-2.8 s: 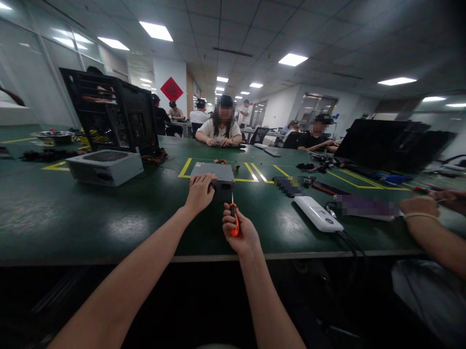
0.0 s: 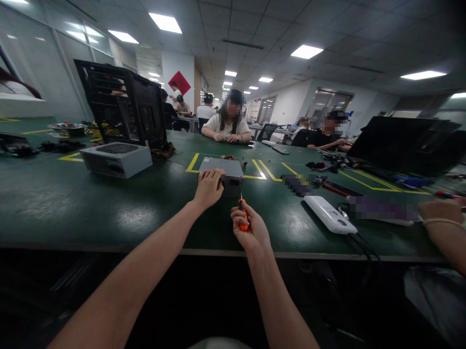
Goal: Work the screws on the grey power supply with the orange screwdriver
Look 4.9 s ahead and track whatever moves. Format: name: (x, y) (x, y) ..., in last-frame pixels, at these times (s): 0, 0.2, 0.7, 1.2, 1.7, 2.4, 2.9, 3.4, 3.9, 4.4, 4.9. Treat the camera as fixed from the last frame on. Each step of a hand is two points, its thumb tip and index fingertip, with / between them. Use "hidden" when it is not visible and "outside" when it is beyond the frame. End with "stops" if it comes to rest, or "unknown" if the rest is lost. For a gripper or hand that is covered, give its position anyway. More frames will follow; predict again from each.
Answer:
orange and black screwdriver: (242, 210) (242, 209) (240, 208) (244, 209) (246, 210) (244, 210) (245, 209) (244, 211) (247, 208) (255, 200) (254, 197)
left hand: (220, 183)/(227, 176) (221, 183)/(227, 175) (220, 183)/(226, 175) (221, 183)/(226, 175) (222, 184)/(227, 175) (231, 192)/(239, 187) stops
right hand: (243, 204)/(243, 204) (241, 203)/(240, 200) (241, 201)/(237, 198) (244, 202)/(241, 202) (246, 202)/(243, 202) (244, 201)/(241, 201) (243, 203)/(240, 199) (243, 204)/(241, 202) (246, 205)/(249, 203) (256, 200)/(257, 193) (249, 196)/(250, 190)

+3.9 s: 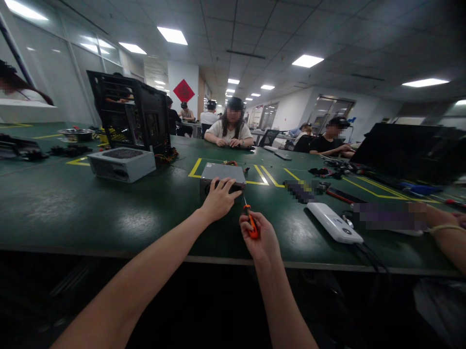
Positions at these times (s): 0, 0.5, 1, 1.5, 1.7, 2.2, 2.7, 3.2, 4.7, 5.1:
orange and black screwdriver: (249, 215) (257, 207) (257, 204) (254, 202) (255, 203) (252, 199) (251, 197) (255, 198) (258, 201) (259, 204)
right hand: (248, 212)/(251, 210) (258, 207)/(260, 201) (252, 203)/(253, 197) (254, 201)/(254, 195) (251, 204)/(254, 200) (246, 201)/(249, 197) (251, 203)/(250, 197) (253, 204)/(253, 198) (253, 204)/(259, 195) (255, 203)/(260, 199)

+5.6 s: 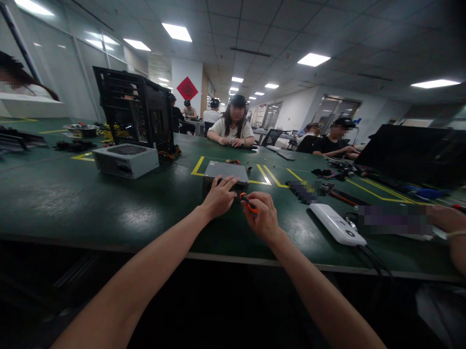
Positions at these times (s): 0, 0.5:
left hand: (234, 195)/(236, 198) (230, 187)/(234, 182)

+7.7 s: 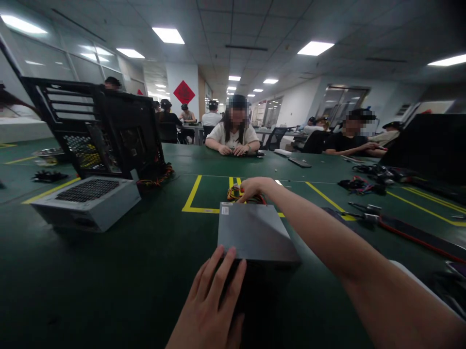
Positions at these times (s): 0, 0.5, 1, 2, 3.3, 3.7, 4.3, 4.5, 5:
orange and black screwdriver: hidden hidden (256, 172) (268, 208) hidden hidden outside outside outside
grey power supply with plain top: (255, 240) (255, 239) (256, 238) (259, 254) (255, 244) stops
multicoloured power cable bundle: (242, 195) (245, 197) (243, 181) (237, 216) (234, 202) stops
right hand: (237, 208)/(242, 198) (242, 198)/(244, 193) (251, 186)/(243, 176) (259, 226)/(254, 217) unknown

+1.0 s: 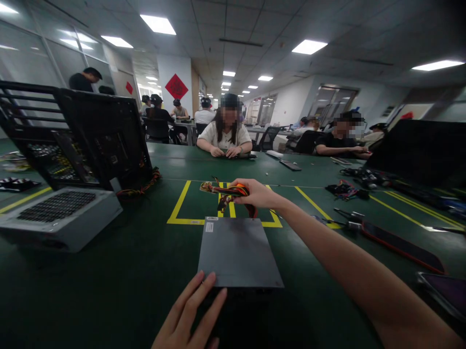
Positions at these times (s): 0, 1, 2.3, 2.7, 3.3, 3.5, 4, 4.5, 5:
orange and black screwdriver: (240, 189) (248, 237) hidden hidden outside outside outside outside outside
grey power supply with plain top: (239, 258) (241, 277) (237, 266) (237, 266) (237, 266) (237, 266) (237, 266) (240, 285) (227, 316)
multicoloured power cable bundle: (229, 194) (220, 237) (217, 220) stops
left hand: (208, 323)/(227, 296) outside/(228, 312) outside unknown
right hand: (235, 204)/(227, 192) (237, 258)/(234, 244) unknown

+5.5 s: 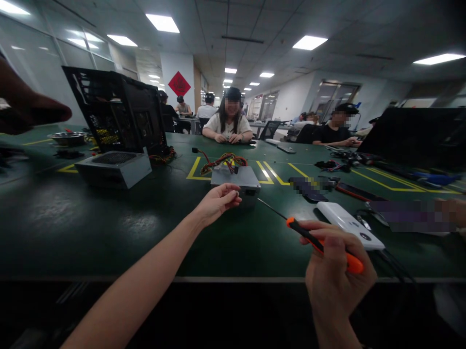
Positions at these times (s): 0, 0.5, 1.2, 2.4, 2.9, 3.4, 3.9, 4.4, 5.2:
orange and black screwdriver: (309, 236) (295, 246) (278, 251) (250, 245) (251, 245) (254, 232) (252, 228) (258, 227) (250, 212)
left hand: (238, 194)/(239, 191) (245, 204)/(246, 199) (246, 209)/(247, 202) (237, 192)/(242, 199) (242, 196)/(243, 203) (236, 196)/(241, 200) (238, 197)/(241, 201) (238, 201)/(245, 195) (239, 197)/(241, 186)
right hand: (328, 235)/(311, 237) (312, 243)/(296, 247) (277, 258)/(281, 249) (250, 241)/(244, 239) (251, 239)/(249, 239) (254, 227)/(253, 227) (252, 223)/(252, 224) (257, 223)/(257, 223) (246, 223)/(244, 224)

